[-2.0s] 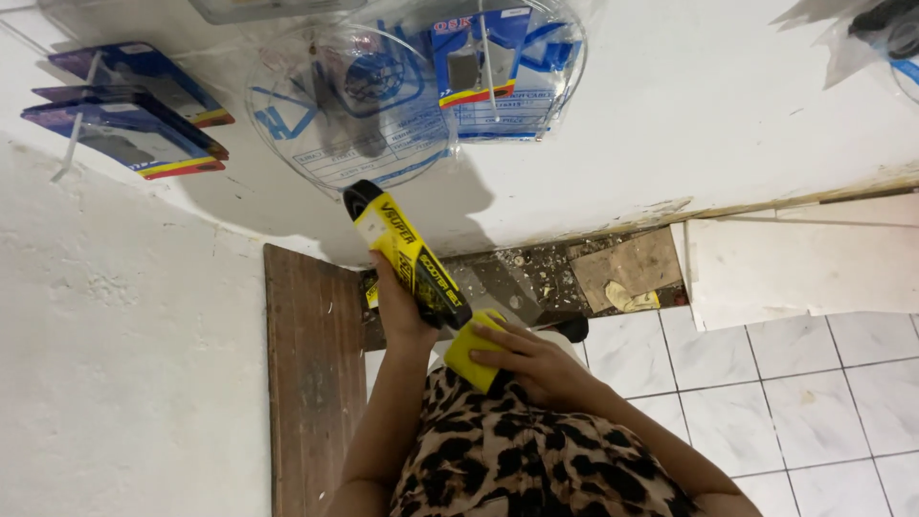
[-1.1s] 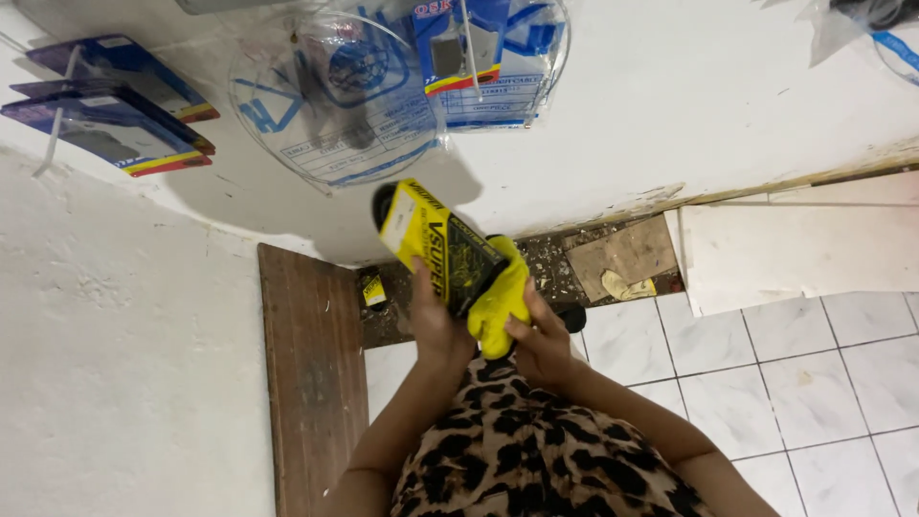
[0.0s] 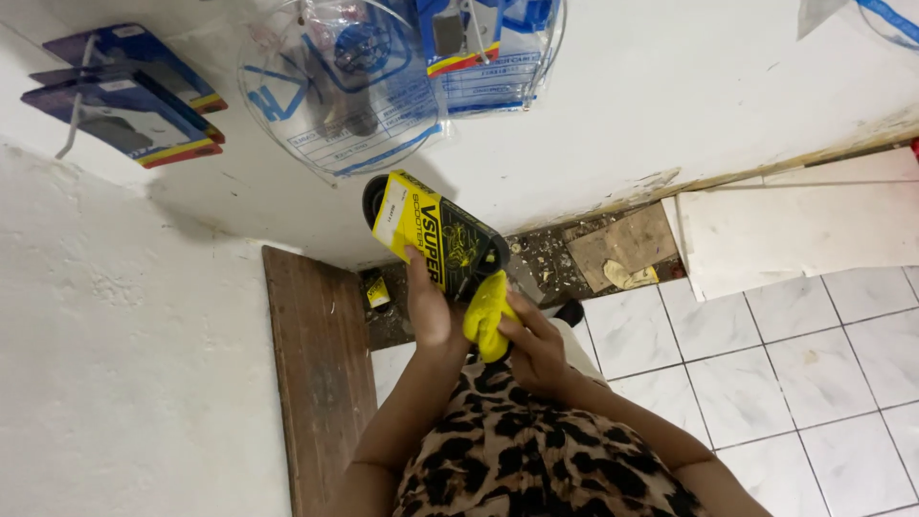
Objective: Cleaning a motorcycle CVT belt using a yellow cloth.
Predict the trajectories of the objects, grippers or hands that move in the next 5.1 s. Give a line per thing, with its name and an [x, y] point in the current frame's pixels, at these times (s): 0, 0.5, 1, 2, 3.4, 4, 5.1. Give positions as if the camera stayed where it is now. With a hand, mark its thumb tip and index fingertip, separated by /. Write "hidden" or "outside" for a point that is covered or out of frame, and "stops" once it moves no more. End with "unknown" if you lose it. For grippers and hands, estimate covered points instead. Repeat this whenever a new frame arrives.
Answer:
black CVT belt in yellow sleeve: [435, 237] [448, 236] [496, 220] [484, 251] [515, 286] [484, 306] [489, 292]
yellow cloth with black trim: [490, 316] [541, 299] [583, 283] [605, 243] [548, 247] [587, 239] [562, 242]
left hand: [407, 246]/[431, 237] [443, 262]/[432, 239] [485, 242]/[477, 223] [462, 251]/[479, 242] [493, 253]/[500, 256] [457, 279]/[532, 273] [448, 285]/[491, 275]
right hand: [508, 336]/[493, 319] [536, 300]/[533, 281] [573, 283]/[576, 259] [599, 247]/[609, 226] [556, 271]/[550, 239] [612, 259]/[599, 228] [567, 260]/[586, 211]

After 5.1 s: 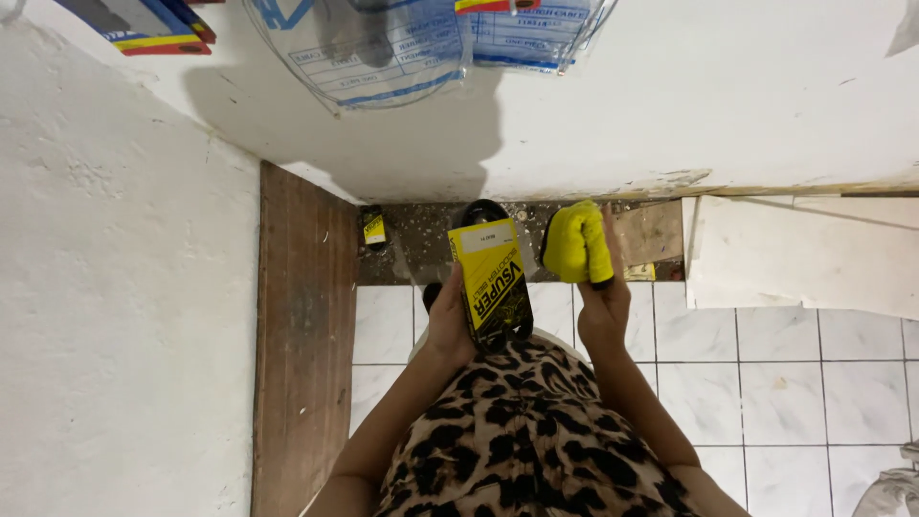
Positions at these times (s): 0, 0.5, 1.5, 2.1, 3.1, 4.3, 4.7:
black CVT belt in yellow sleeve: [491, 277] [502, 268] [489, 259] [496, 274] [479, 268] [407, 258] [381, 242]
yellow cloth with black trim: [577, 244] [580, 235] [501, 260] [518, 235] [595, 205] [474, 227] [443, 221]
left hand: [451, 262]/[497, 259] [473, 283]/[498, 264] [463, 275]/[494, 270] [459, 272]/[494, 265] [434, 262]/[479, 266] [356, 239]/[413, 252] [330, 234]/[370, 238]
right hand: [578, 263]/[610, 217] [569, 254]/[589, 217] [488, 291]/[473, 270] [521, 260]/[492, 242] [611, 223]/[611, 204] [480, 231]/[475, 215] [450, 227]/[448, 206]

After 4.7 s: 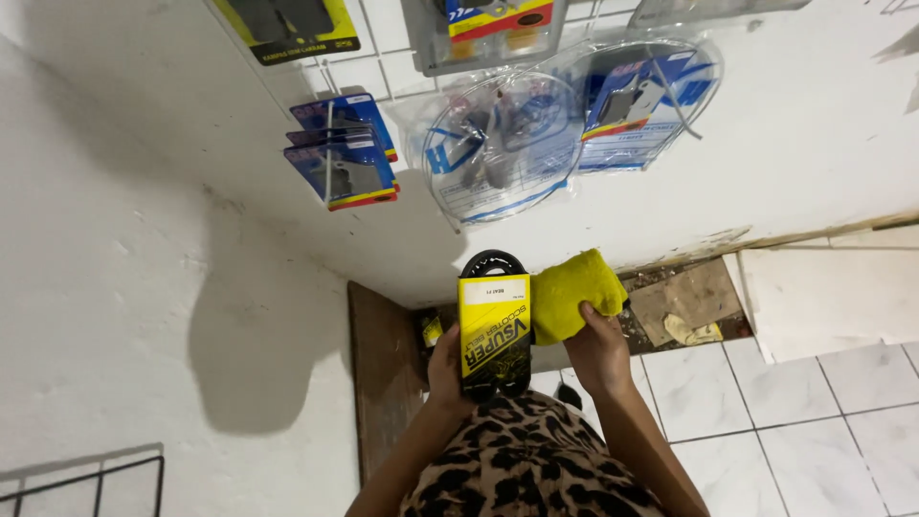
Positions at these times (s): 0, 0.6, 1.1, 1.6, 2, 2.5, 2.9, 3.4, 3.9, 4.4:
black CVT belt in yellow sleeve: [495, 325] [477, 311] [464, 314] [456, 312] [451, 313] [450, 314] [451, 319] [460, 313] stops
yellow cloth with black trim: [576, 296] [569, 294] [548, 299] [544, 300] [537, 296] [532, 291] [532, 286] [536, 295] [442, 333] [440, 328]
left hand: [449, 326]/[481, 323] [434, 318]/[464, 311] [421, 321]/[452, 311] [410, 315]/[440, 308] [405, 315]/[440, 312] [401, 315]/[435, 313] [421, 339]/[436, 327] [435, 354]/[430, 310] [450, 358]/[454, 334] [442, 350]/[451, 334]
right hand: [585, 300]/[576, 282] [583, 308]/[583, 280] [554, 315]/[554, 287] [548, 321]/[556, 298] [542, 314]/[547, 293] [537, 308]/[542, 285] [537, 302]/[539, 280] [536, 314]/[541, 289] [432, 372]/[413, 342] [425, 368]/[405, 335]

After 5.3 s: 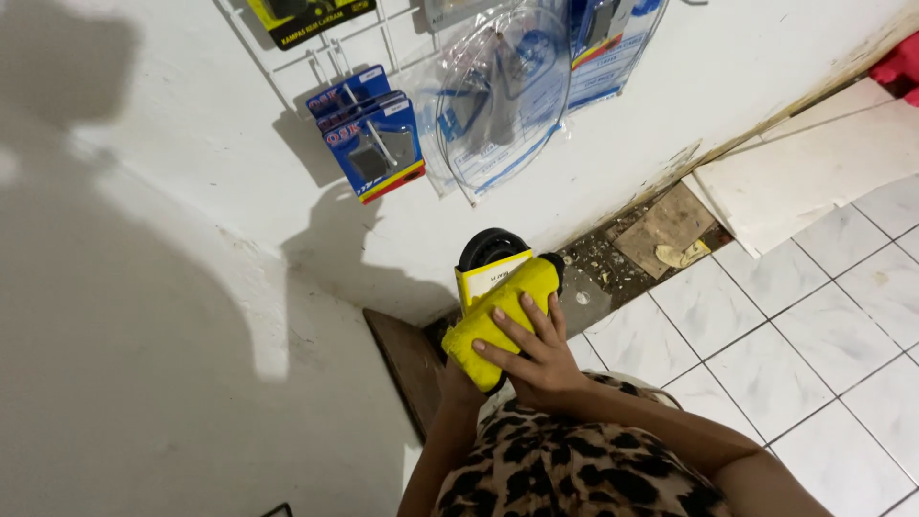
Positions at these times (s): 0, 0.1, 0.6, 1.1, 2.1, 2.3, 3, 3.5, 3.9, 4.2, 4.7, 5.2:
black CVT belt in yellow sleeve: [501, 303] [502, 301] [505, 299] [505, 287] [508, 305] [510, 307] [514, 310] [515, 313] [517, 316] [510, 313] [516, 307] [516, 307]
yellow cloth with black trim: [503, 320] [502, 318] [504, 314] [510, 286] [510, 284] [520, 275] [524, 263] [526, 268] [527, 275] [527, 272] [523, 297] [524, 296]
left hand: [490, 332]/[474, 306] [488, 331]/[474, 305] [483, 322]/[481, 301] [484, 330]/[479, 304] [478, 325]/[507, 328] [476, 328]/[501, 318] [471, 320]/[497, 316] [473, 328]/[498, 325] [474, 330]/[498, 337] [470, 335]/[489, 322] [492, 325]/[507, 315] [494, 330]/[514, 313]
right hand: [498, 363]/[469, 345] [499, 362]/[470, 342] [501, 356]/[472, 337] [515, 323]/[482, 301] [504, 326]/[473, 308] [511, 313]/[480, 293] [522, 297]/[491, 279] [527, 302]/[491, 283] [525, 314]/[492, 292] [526, 306]/[495, 287] [531, 342]/[493, 322] [531, 338]/[494, 316]

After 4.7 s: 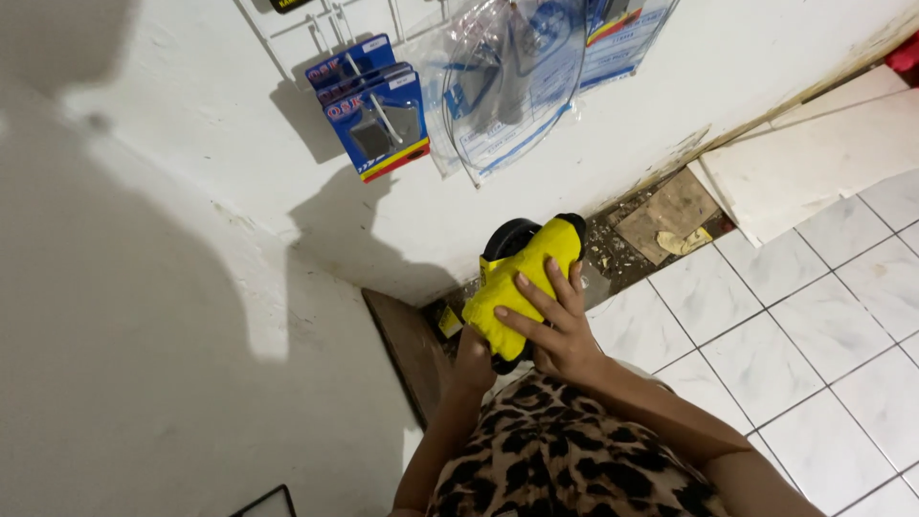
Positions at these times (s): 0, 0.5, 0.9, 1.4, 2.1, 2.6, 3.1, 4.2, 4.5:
black CVT belt in yellow sleeve: [515, 296] [516, 296] [519, 297] [510, 301] [499, 286] [503, 300] [509, 302] [508, 300] [501, 298]
yellow cloth with black trim: [523, 287] [523, 287] [531, 279] [521, 272] [501, 289] [522, 280] [519, 280] [517, 283] [505, 297]
left hand: [490, 314]/[506, 304] [493, 319]/[513, 302] [504, 326]/[511, 309] [492, 328]/[493, 305] [478, 323]/[492, 314] [461, 309]/[489, 302] [475, 322]/[496, 310] [500, 335]/[513, 319] [494, 342]/[488, 314]
right hand: [530, 333]/[492, 312] [530, 330]/[492, 306] [537, 333]/[500, 306] [524, 313]/[489, 289] [506, 328]/[468, 311] [527, 320]/[491, 299] [523, 329]/[485, 308] [520, 335]/[483, 311] [501, 333]/[474, 321]

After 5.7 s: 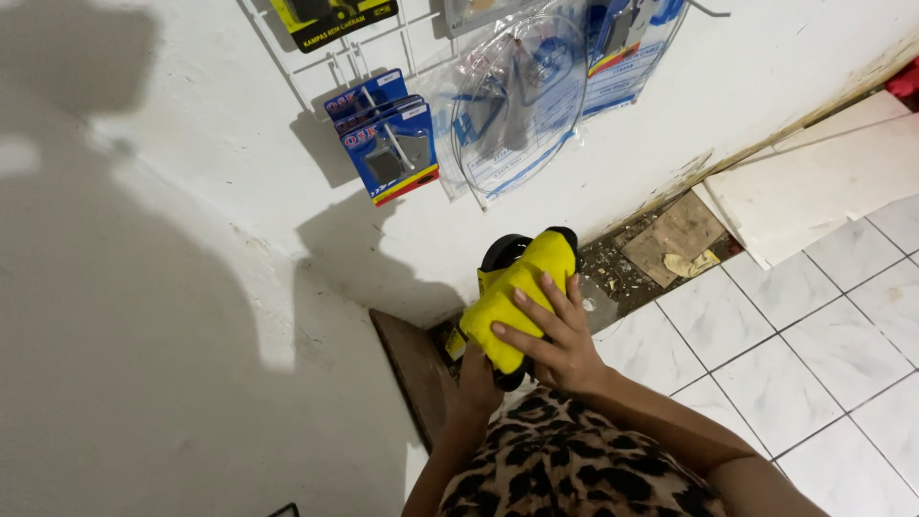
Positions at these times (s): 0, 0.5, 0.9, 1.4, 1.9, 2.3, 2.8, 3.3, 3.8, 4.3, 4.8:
black CVT belt in yellow sleeve: [514, 312] [506, 327] [499, 321] [495, 311] [488, 305] [481, 302] [467, 299] [461, 299] [453, 302] [443, 299] [441, 297]
yellow cloth with black trim: [520, 299] [518, 290] [517, 289] [504, 307] [501, 318] [499, 337] [500, 338] [498, 346] [510, 325] [504, 327] [496, 344]
left hand: [504, 359]/[501, 333] [491, 355]/[496, 333] [493, 357]/[478, 332] [501, 358]/[494, 332] [496, 361]/[493, 338] [447, 330]/[489, 317] [436, 335]/[473, 310] [431, 334]/[466, 307] [424, 335]/[456, 306] [416, 337]/[454, 304] [415, 337]/[448, 305]
right hand: [528, 352]/[487, 328] [516, 320]/[491, 309] [519, 338]/[484, 317] [506, 350]/[474, 335] [510, 361]/[474, 347] [500, 385]/[473, 370] [498, 378]/[482, 365] [500, 388]/[482, 378] [514, 371]/[481, 350] [509, 362]/[487, 348] [498, 392]/[482, 372]

